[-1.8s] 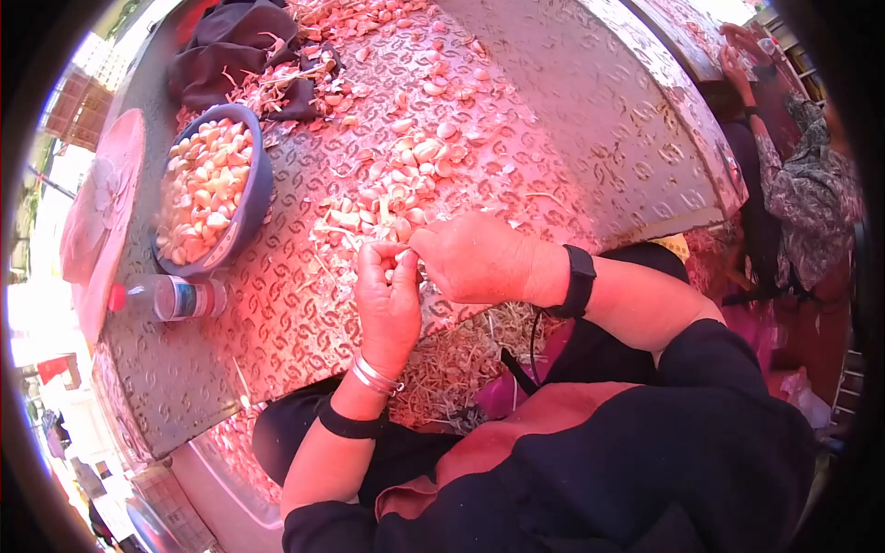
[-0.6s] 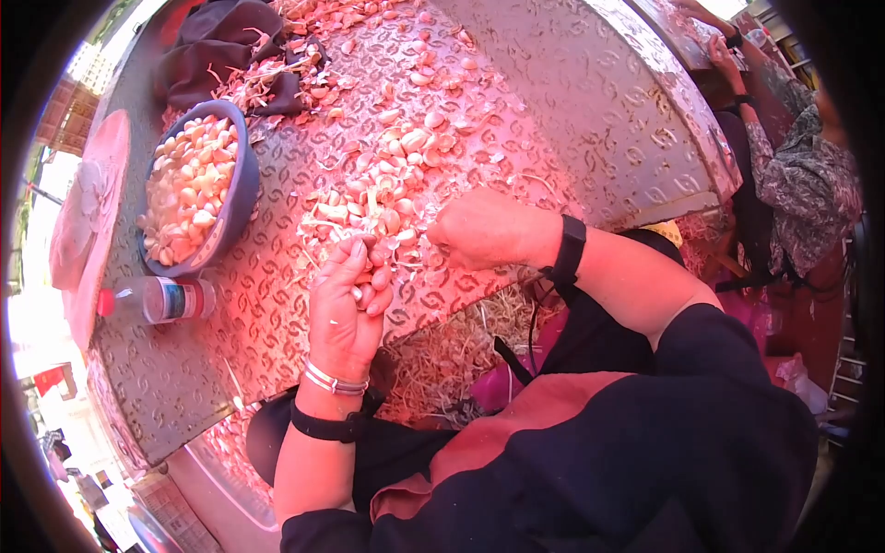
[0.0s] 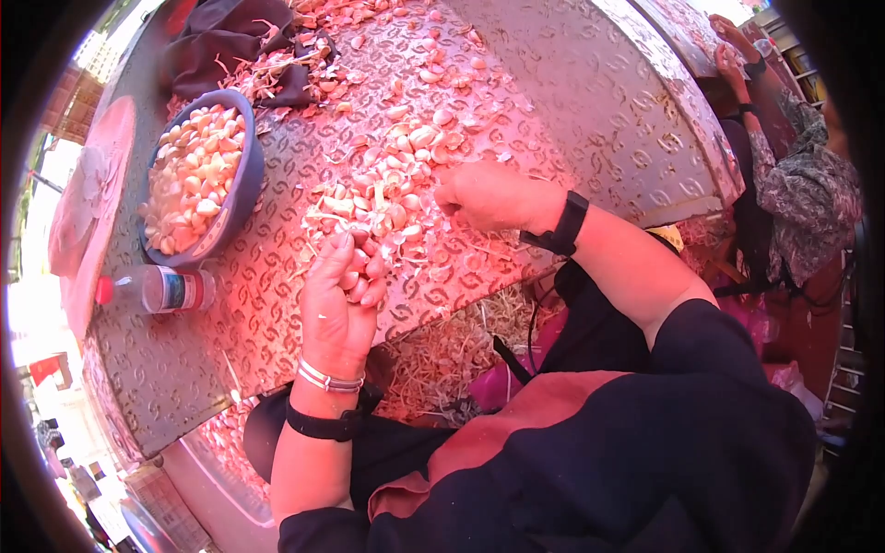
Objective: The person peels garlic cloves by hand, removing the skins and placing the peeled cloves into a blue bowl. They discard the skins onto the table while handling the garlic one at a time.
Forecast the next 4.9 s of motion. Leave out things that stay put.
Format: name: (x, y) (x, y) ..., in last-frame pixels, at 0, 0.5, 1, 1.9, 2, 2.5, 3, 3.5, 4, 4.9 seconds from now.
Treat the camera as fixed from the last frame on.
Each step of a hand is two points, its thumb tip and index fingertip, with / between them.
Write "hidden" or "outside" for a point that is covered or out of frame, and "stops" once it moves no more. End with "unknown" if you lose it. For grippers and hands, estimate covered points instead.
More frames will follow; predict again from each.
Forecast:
handful of garlic cloves: (354, 278) (393, 285) (406, 291) (405, 282) (404, 281) (404, 282) (404, 284) (404, 286) (406, 282) (410, 274)
small garlic clove: hidden hidden hidden (471, 179) (454, 178) (416, 243) (416, 245) (407, 231) (414, 224) (414, 218)
left hand: (342, 232)/(358, 231) (390, 243)/(408, 244) (389, 244)/(422, 252) (407, 247)/(414, 238) (404, 244)/(410, 233) (419, 247)/(422, 236) (421, 249)/(426, 235) (400, 236)/(411, 228) (399, 236)/(413, 235) (414, 229)/(413, 211)
right hand: (463, 216)/(455, 207) (460, 176)/(452, 169) (434, 247)/(423, 232) (463, 172)/(451, 155) (454, 178)/(439, 162) (424, 249)/(410, 234) (431, 244)/(421, 238) (420, 234)/(413, 221) (416, 233)/(405, 220) (411, 202)/(405, 198)

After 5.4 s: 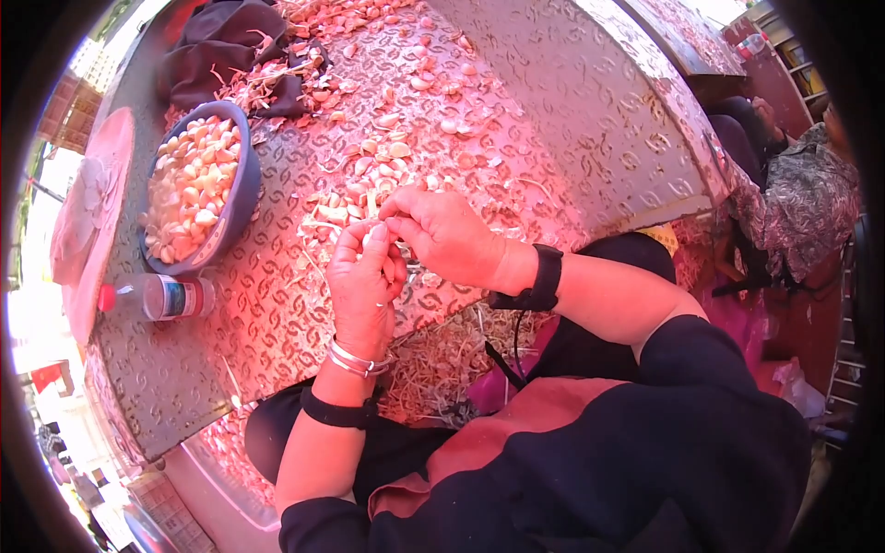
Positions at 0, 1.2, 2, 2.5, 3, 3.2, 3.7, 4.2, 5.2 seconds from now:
handful of garlic cloves: (389, 272) (361, 279) (394, 295) hidden hidden hidden (386, 291) (374, 293) hidden
pale garlic clove: hidden (425, 218) (395, 234) (413, 253) (409, 237) (406, 228) (397, 254) (391, 276) hidden
left hand: (376, 226)/(383, 225) (351, 233)/(368, 238) (395, 253)/(402, 254) (409, 260)/(419, 259) (392, 251)/(399, 244) (419, 266)/(426, 263) (367, 241)/(395, 253) (357, 257)/(386, 243) (259, 468)/(265, 462)
right hand: (396, 218)/(388, 214) (442, 212)/(432, 206) (397, 238)/(386, 223) (419, 263)/(416, 254) (397, 300)/(389, 297) (415, 226)/(384, 226) (400, 251)/(384, 247) (480, 189)/(472, 174) (458, 165)/(444, 166)

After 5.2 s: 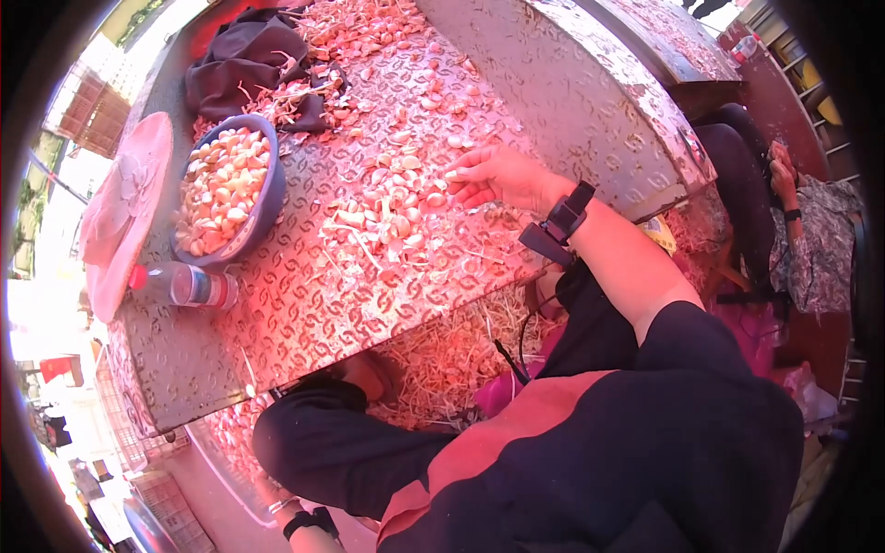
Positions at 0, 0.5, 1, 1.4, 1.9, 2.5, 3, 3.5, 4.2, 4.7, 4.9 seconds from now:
pale garlic clove: hidden hidden hidden hidden hidden (373, 249) (394, 304) (451, 433) (397, 243) (356, 265) (361, 267)
left hand: (267, 459)/(273, 454) (236, 453)/(239, 450) (404, 238)/(394, 217) (380, 238)/(376, 236) (392, 263)/(391, 248) (368, 252)/(373, 244) outside (429, 454)/(463, 436) (387, 239)/(392, 240) (355, 242)/(360, 229) (362, 246)/(367, 228)
right hand: (460, 173)/(449, 174) (449, 187)/(450, 184) (453, 234)/(438, 229) (426, 233)/(412, 220) (412, 233)/(410, 227) (403, 244)/(391, 230) (434, 213)/(425, 201) (413, 203)/(411, 197) (414, 245)/(409, 237) (445, 202)/(439, 212) (445, 187)/(428, 195)

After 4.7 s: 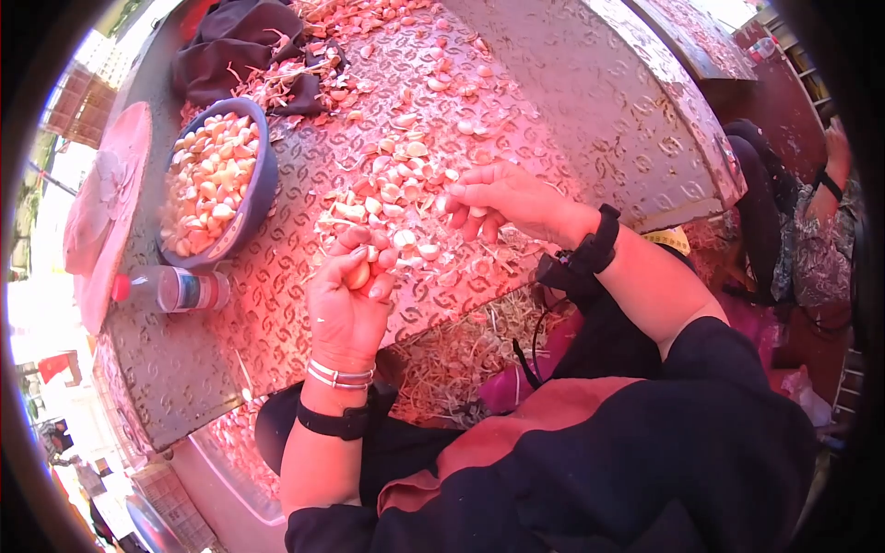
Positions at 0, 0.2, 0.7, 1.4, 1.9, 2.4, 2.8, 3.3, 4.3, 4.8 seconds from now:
brownish garlic clove: (478, 210) (463, 204) (462, 191) (520, 136) stops
handful of garlic cloves: hidden hidden (375, 281) (391, 287) (389, 278) (397, 287) (391, 287) (394, 286) (406, 293) (394, 297)
left hand: (356, 248)/(362, 233) (365, 252)/(369, 231) (381, 257)/(383, 234) (397, 262)/(404, 247) (377, 244)/(399, 244) (392, 259)/(407, 252) (375, 251)/(400, 245) (392, 258)/(401, 249) (403, 259)/(419, 253) (375, 253)/(399, 252)
right hand: (459, 200)/(451, 209) (461, 184)/(440, 192) (463, 202)/(434, 182) (480, 200)/(477, 190) (440, 211)/(430, 198) (447, 213)/(434, 205) (410, 246)/(399, 231) (454, 203)/(450, 194) (452, 209)/(446, 203) (400, 255)/(392, 256)

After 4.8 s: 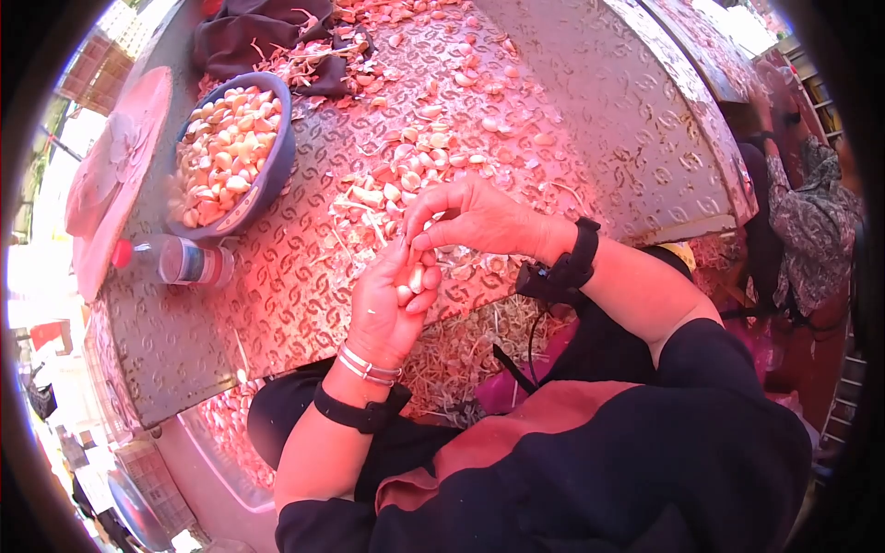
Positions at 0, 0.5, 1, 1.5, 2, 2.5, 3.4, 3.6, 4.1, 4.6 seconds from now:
handful of garlic cloves: (411, 285) (388, 283) (382, 282) (406, 284) (428, 286) (417, 269) (416, 279) hidden hidden hidden
pale garlic clove: hidden hidden hidden hidden hidden hidden (446, 225) (447, 238) (444, 249) (433, 253)
left hand: (395, 238)/(420, 239) (364, 236)/(378, 238) (371, 240)/(379, 232) (428, 252)/(431, 245) (427, 238)/(439, 244) (411, 233)/(425, 239) (420, 231)/(426, 229) (445, 243)/(450, 238) (446, 249)/(456, 246) (448, 245)/(459, 244)
right hand: (422, 242)/(414, 242) (412, 252)/(401, 248) (443, 237)/(424, 230) (421, 216)/(419, 215) (425, 221)/(422, 223) (440, 223)/(426, 215) (452, 230)/(445, 223) (462, 247)/(467, 240) (460, 255)/(456, 246) (462, 253)/(448, 241)

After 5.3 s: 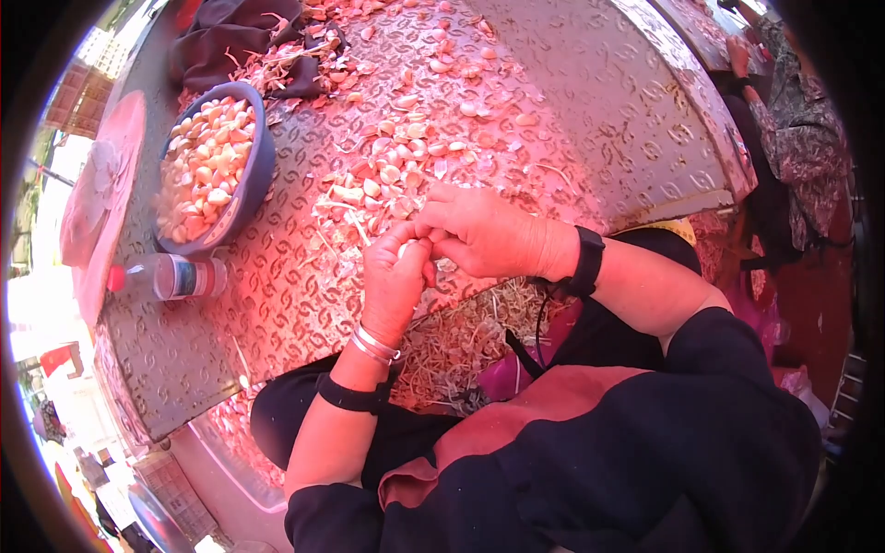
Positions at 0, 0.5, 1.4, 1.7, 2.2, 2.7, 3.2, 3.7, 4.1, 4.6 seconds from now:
handful of garlic cloves: hidden (371, 262) (382, 277) (405, 299) (428, 354) (395, 275) (399, 271) (383, 283) (382, 309) (452, 369)
pale garlic clove: (408, 247) (433, 208) hidden hidden (445, 364) (405, 293) (408, 256) (403, 219) (316, 187) hidden
left hand: (426, 237)/(439, 234) (364, 220)/(381, 219) (375, 234)/(395, 239) (402, 257)/(423, 265) (429, 310)/(492, 332) (381, 236)/(391, 254) (385, 224)/(402, 219) (384, 243)/(397, 231) (366, 269)/(392, 264) (463, 334)/(479, 341)
right hand: (437, 241)/(424, 235) (442, 203)/(419, 198) (665, 505)/(626, 526) outside (554, 452)/(457, 463) (408, 238)/(390, 227) (421, 260)/(399, 241) (414, 205)/(404, 208) (315, 185)/(313, 178) (380, 206)/(367, 197)

